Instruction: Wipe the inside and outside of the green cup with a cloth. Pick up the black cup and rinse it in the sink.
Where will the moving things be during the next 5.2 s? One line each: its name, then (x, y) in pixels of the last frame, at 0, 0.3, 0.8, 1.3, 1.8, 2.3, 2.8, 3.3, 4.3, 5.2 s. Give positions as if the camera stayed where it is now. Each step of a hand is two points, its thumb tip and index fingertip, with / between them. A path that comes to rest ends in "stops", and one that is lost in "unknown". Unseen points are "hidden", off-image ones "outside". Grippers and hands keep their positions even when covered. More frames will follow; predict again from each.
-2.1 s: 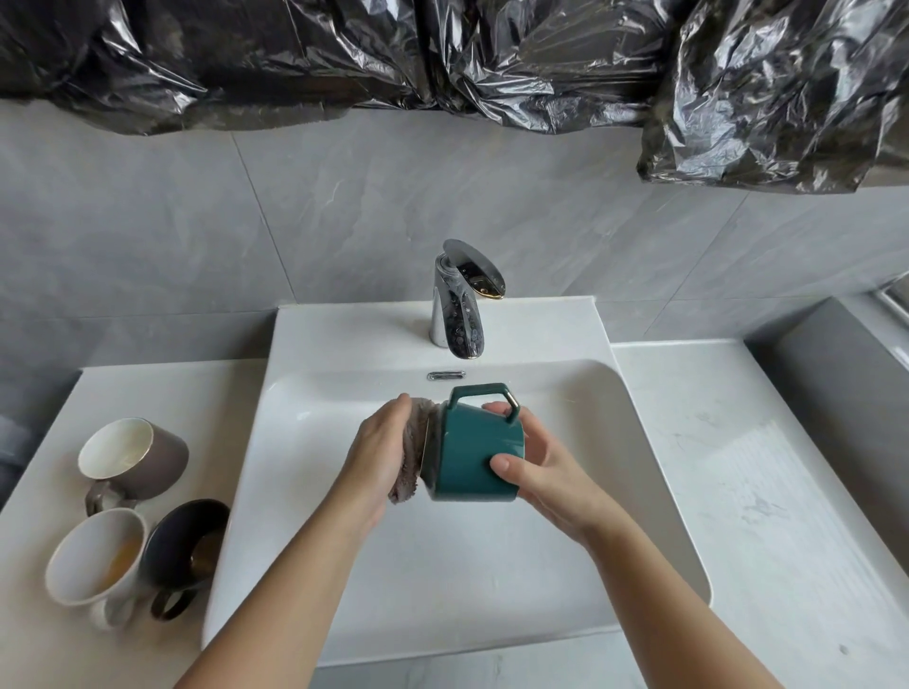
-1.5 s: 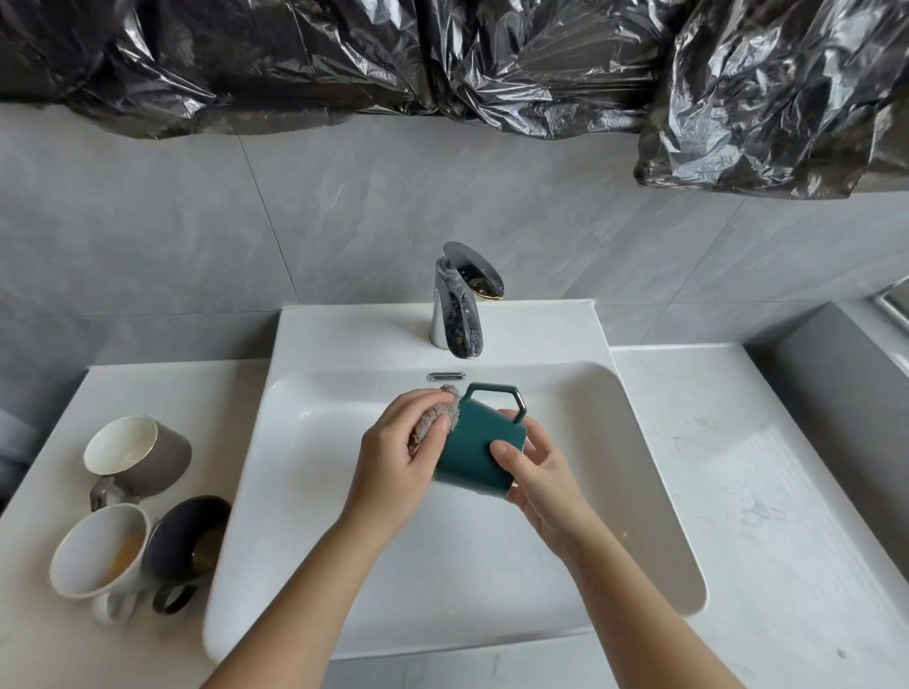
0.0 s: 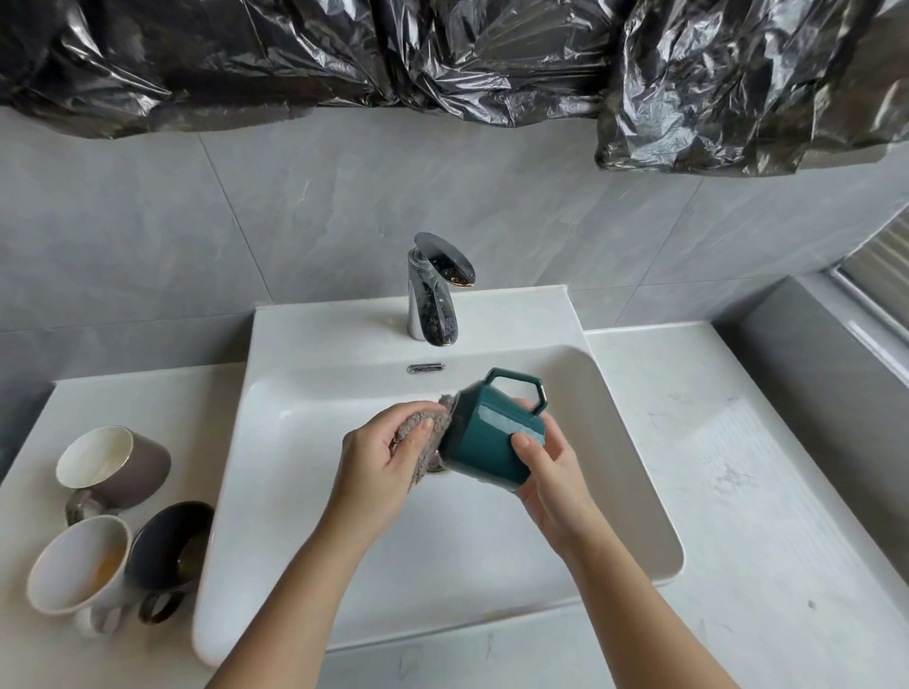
green cup: (491, 435) (500, 442) (475, 457) (530, 425) (678, 396) (665, 436) (648, 437) (672, 431) stops
grey cloth: (423, 438) (431, 431) (421, 411) (453, 446) (609, 383) (551, 425) (539, 426) (507, 453) (140, 676) outside
left hand: (425, 418)/(442, 410) (425, 420)/(440, 406) (422, 392)/(443, 388) (445, 410)/(466, 414) (592, 351)/(606, 351) (534, 400)/(543, 401) (520, 402)/(531, 407) (490, 426)/(498, 424) (156, 687)/(151, 653) (152, 599)/(150, 599)
right hand: (504, 442)/(499, 407) (521, 448)/(492, 412) (493, 456)/(473, 422) (537, 442)/(546, 397) (671, 426)/(708, 367) (661, 424)/(685, 403) (654, 443)/(655, 402) (636, 430)/(640, 380) (359, 567)/(357, 539) (362, 568)/(358, 536)

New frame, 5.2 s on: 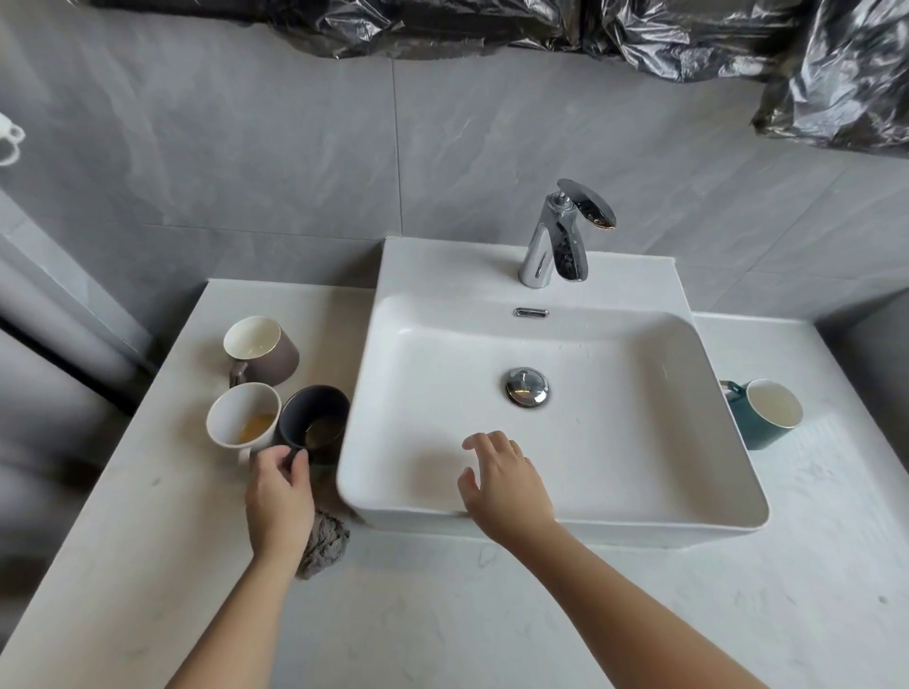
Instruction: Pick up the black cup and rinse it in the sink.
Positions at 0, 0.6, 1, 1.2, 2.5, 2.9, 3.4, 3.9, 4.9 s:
black cup: (314, 422) (308, 403) (381, 329) (476, 333) (601, 344) (615, 347) (563, 350) stops
left hand: (297, 452)/(292, 453) (280, 444)/(299, 453) (347, 368)/(360, 385) (442, 366)/(455, 386) (595, 238)/(599, 210) (586, 233)/(602, 203) (585, 219)/(598, 199) (533, 292)/(549, 282) (554, 385)/(544, 374)
right hand: (468, 463)/(464, 439) (470, 462)/(464, 438) (470, 422)/(474, 394) (511, 368)/(514, 347) (593, 375)/(618, 314) (609, 390)/(628, 321) (590, 347)/(579, 341) (587, 337)/(567, 339) (582, 338)/(551, 335)

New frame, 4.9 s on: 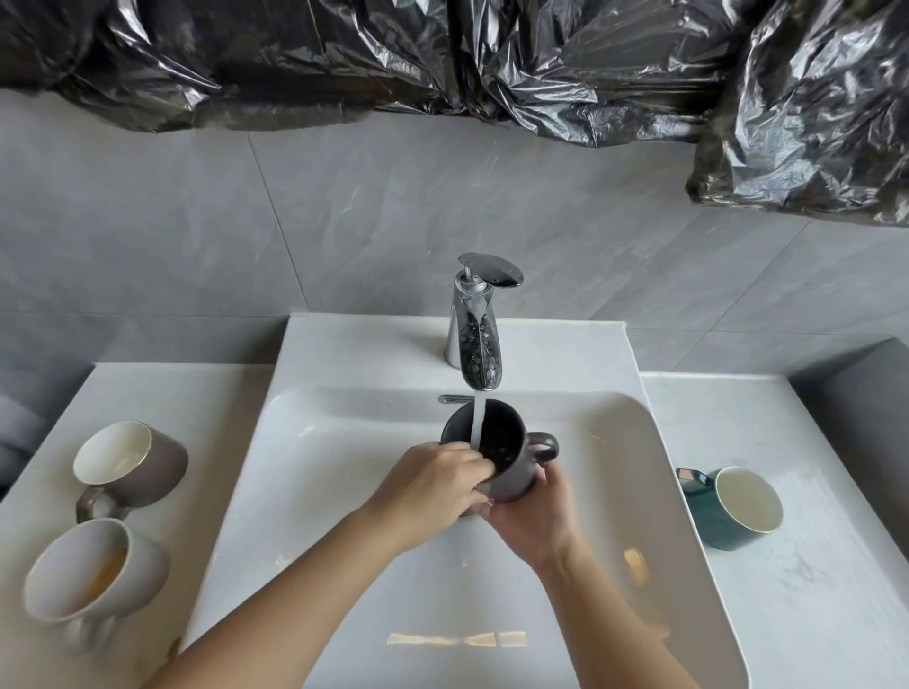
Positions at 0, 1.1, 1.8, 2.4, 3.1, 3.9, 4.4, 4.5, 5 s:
left hand: (478, 503)/(463, 493) (440, 479)/(456, 481) (504, 503)/(475, 493) (500, 488)/(484, 479) (487, 498)/(496, 466) (494, 490)/(500, 472) (498, 493)/(501, 463) (479, 491)/(490, 462) (488, 496)/(486, 478)
right hand: (509, 443)/(476, 434) (513, 429)/(467, 431) (516, 444)/(477, 440) (519, 440)/(475, 432) (520, 430)/(473, 434) (519, 423)/(496, 416) (533, 434)/(491, 425) (524, 431)/(481, 428) (534, 434)/(484, 428)

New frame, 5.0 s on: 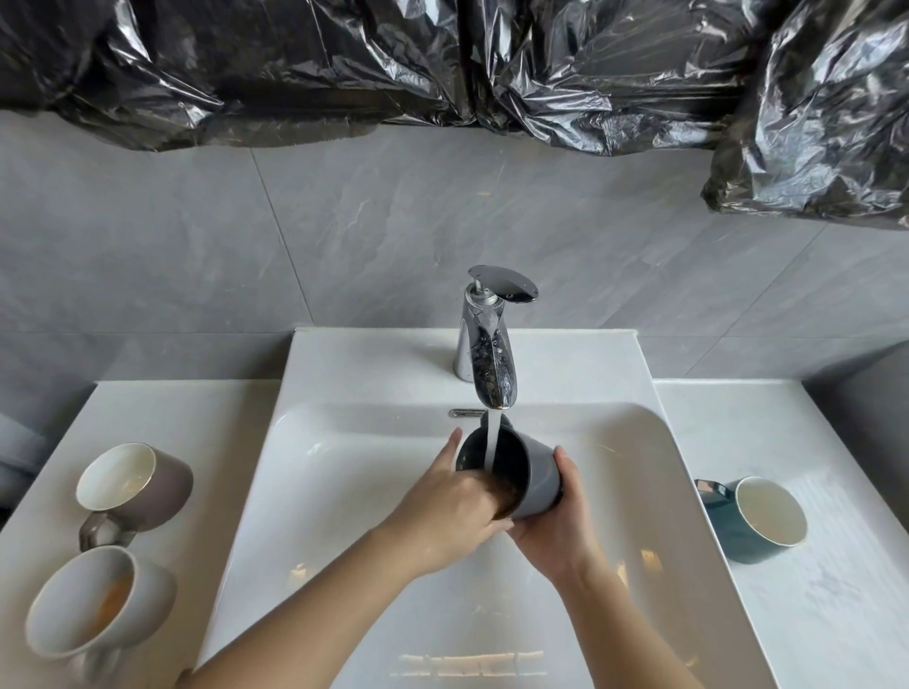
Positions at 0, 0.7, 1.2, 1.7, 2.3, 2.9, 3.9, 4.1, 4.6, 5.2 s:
black cup: (510, 472) (507, 461) (502, 461) (510, 469) (509, 463) (507, 464) (481, 488) (484, 474) (482, 469) (498, 465)
left hand: (504, 515)/(500, 495) (533, 489)/(518, 462) (534, 485)/(512, 491) (533, 497)/(525, 517) (520, 499)/(497, 497) (531, 503)/(516, 489) (456, 435)/(490, 458) (472, 449)/(491, 460) (459, 432)/(484, 455) (468, 421)/(495, 452)
right hand: (548, 449)/(496, 443) (546, 445)/(493, 445) (540, 452)/(495, 446) (552, 452)/(504, 454) (539, 448)/(495, 445) (545, 446)/(496, 442) (505, 452)/(489, 450) (504, 437)/(479, 441) (506, 441)/(489, 437) (521, 451)/(512, 420)

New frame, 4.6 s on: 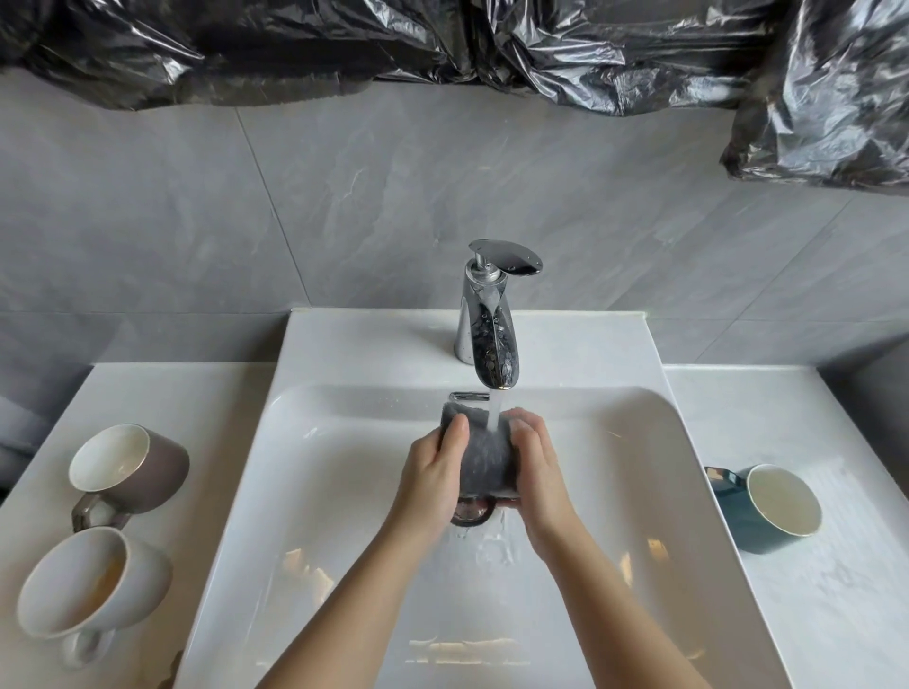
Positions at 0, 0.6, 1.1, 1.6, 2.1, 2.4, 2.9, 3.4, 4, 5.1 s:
black cup: (483, 453) (499, 449) (499, 451) (480, 463) (451, 470) (454, 467) (480, 463) (510, 451) (501, 465) (480, 462)
left hand: (459, 415)/(484, 439) (468, 403)/(496, 436) (492, 429)/(498, 445) (452, 431)/(483, 435) (418, 444)/(444, 459) (416, 438)/(442, 460) (449, 430)/(477, 438) (506, 471)/(474, 406) (473, 400)/(485, 415) (427, 424)/(455, 437)
right hand: (508, 425)/(490, 421) (523, 435)/(514, 403) (520, 429)/(489, 425) (505, 455)/(512, 397) (476, 446)/(473, 413) (490, 419)/(469, 423) (517, 407)/(486, 423) (532, 430)/(492, 445) (516, 425)/(495, 424) (533, 430)/(548, 459)

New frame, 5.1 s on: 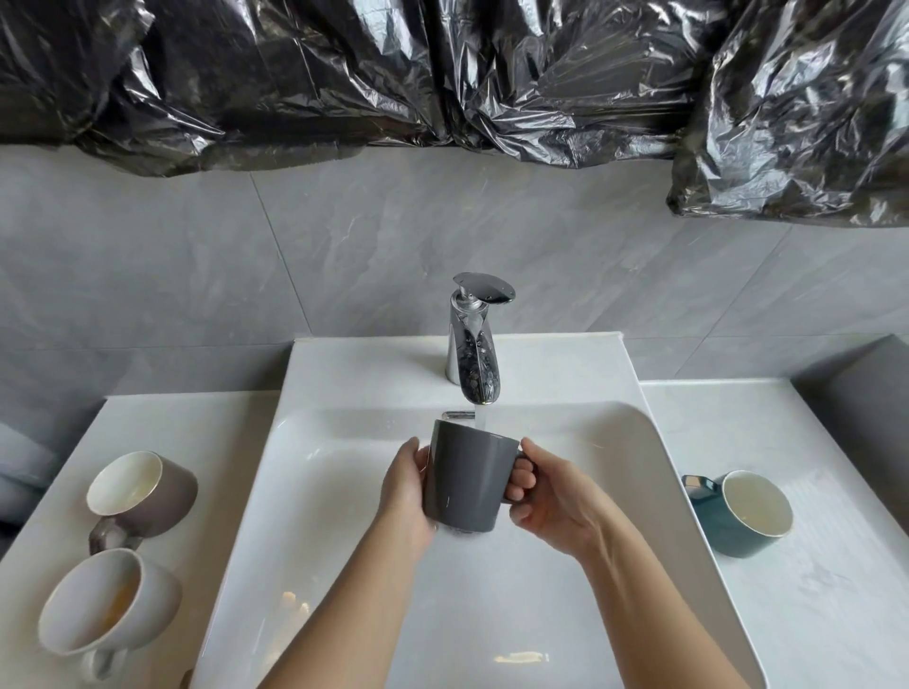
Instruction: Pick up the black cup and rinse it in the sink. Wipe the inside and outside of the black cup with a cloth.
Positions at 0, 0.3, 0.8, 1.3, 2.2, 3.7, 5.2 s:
grey cloth: hidden hidden hidden hidden hidden outside (347, 600)
black cup: (470, 475) (490, 458) (486, 468) (479, 458) (494, 464) (430, 572) (399, 599)
chrome faucet lever: (484, 287) (484, 287) (484, 287) (484, 287) (488, 286) (488, 310) (488, 310)
left hand: (421, 442)/(447, 453) (464, 438)/(474, 439) (446, 410)/(462, 438) (445, 409)/(472, 429) (457, 354)/(492, 280) (419, 531)/(444, 553) (343, 630)/(347, 545)
right hand: (518, 443)/(531, 468) (537, 440)/(541, 476) (521, 446)/(523, 481) (494, 474)/(518, 491) (509, 478)/(545, 495) (469, 545)/(476, 570) (403, 649)/(457, 658)

